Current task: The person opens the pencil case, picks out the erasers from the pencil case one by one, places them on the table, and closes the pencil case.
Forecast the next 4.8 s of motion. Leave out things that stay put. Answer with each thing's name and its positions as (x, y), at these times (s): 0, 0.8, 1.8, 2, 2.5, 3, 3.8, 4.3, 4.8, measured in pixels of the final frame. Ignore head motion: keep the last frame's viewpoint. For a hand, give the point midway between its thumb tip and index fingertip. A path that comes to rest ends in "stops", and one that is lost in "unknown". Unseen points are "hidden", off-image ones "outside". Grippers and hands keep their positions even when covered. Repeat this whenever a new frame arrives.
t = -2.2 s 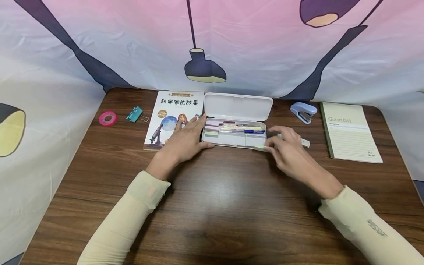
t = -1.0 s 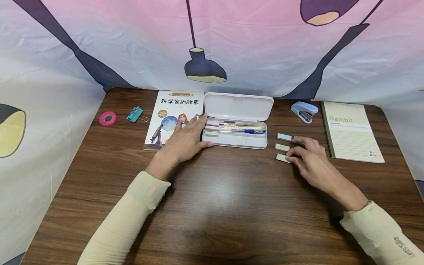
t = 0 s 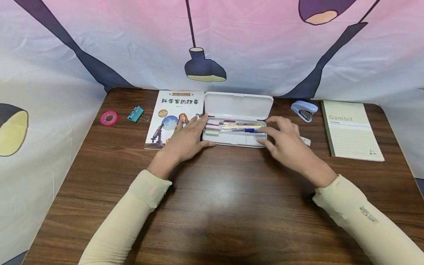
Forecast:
green eraser: (212, 133) (212, 133) (213, 134) (215, 135) (250, 146) (295, 163) (300, 161) stops
right hand: (253, 136) (209, 135) (210, 136) (213, 136) (250, 146) (296, 165) (300, 163) (298, 154) (243, 131)

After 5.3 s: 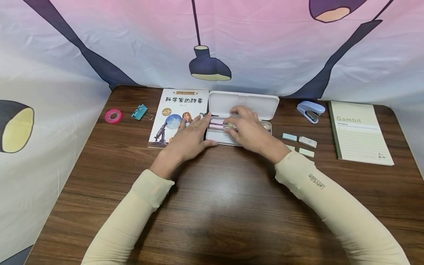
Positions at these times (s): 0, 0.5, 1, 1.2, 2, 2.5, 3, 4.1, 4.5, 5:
pink eraser: (216, 127) (216, 127) (216, 127) (216, 127) (215, 126) (216, 126) (229, 125) (293, 127) (289, 128) (289, 126)
right hand: (219, 127) (214, 128) (212, 127) (212, 127) (211, 127) (213, 126) (223, 126) (293, 126) (289, 125) (287, 124)

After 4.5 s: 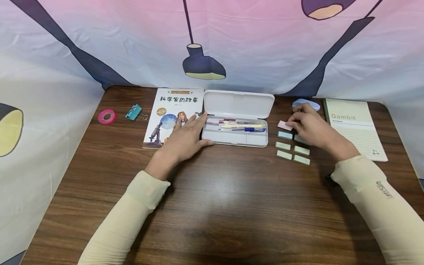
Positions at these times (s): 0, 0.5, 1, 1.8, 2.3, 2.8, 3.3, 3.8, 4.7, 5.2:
lilac-pink eraser: (213, 121) (213, 121) (213, 121) (213, 121) (213, 121) (212, 121) (212, 120) (220, 125) (308, 128) (304, 130)
right hand: (285, 123) (282, 123) (278, 113) (217, 123) (211, 122) (208, 122) (208, 121) (217, 122) (308, 127) (305, 129)

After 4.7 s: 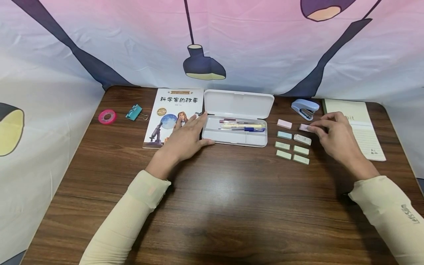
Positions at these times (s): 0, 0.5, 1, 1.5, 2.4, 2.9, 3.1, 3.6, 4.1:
right hand: (307, 127) (304, 129) (300, 128) (287, 117) (256, 96) (254, 115) (253, 123) (250, 131) (249, 132)

